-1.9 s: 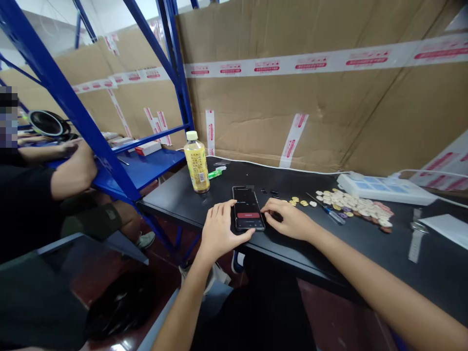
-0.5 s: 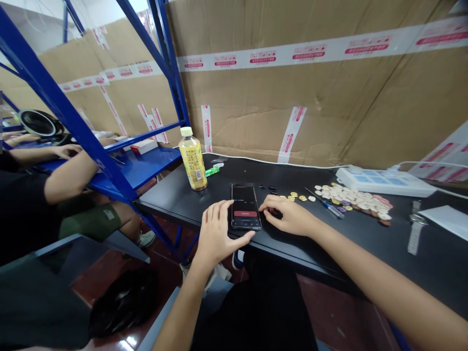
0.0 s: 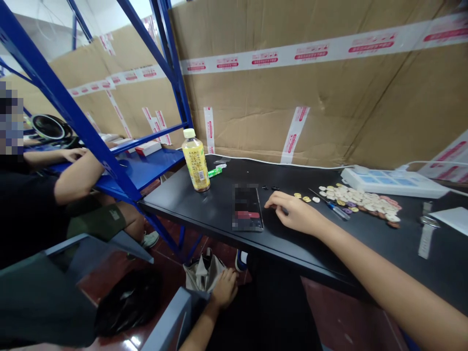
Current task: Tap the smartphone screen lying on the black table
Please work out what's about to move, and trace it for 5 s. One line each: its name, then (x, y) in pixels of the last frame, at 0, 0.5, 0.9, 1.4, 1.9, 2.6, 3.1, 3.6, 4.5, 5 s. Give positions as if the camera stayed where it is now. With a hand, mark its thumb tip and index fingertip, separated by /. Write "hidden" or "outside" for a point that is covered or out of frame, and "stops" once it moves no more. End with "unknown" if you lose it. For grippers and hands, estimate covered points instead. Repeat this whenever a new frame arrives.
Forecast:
left hand: (235, 283)/(239, 276) (228, 282)/(230, 283) stops

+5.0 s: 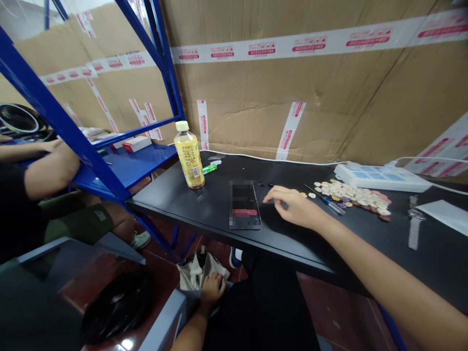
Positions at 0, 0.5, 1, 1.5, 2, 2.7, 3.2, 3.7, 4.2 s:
right hand: (279, 203)/(265, 205) (279, 204)/(265, 205) (279, 203)/(265, 205) (279, 203)/(265, 205) (280, 204)/(265, 206) (278, 203)/(265, 205) (279, 202)/(265, 205) (268, 206)/(256, 201) (260, 205)/(249, 197)

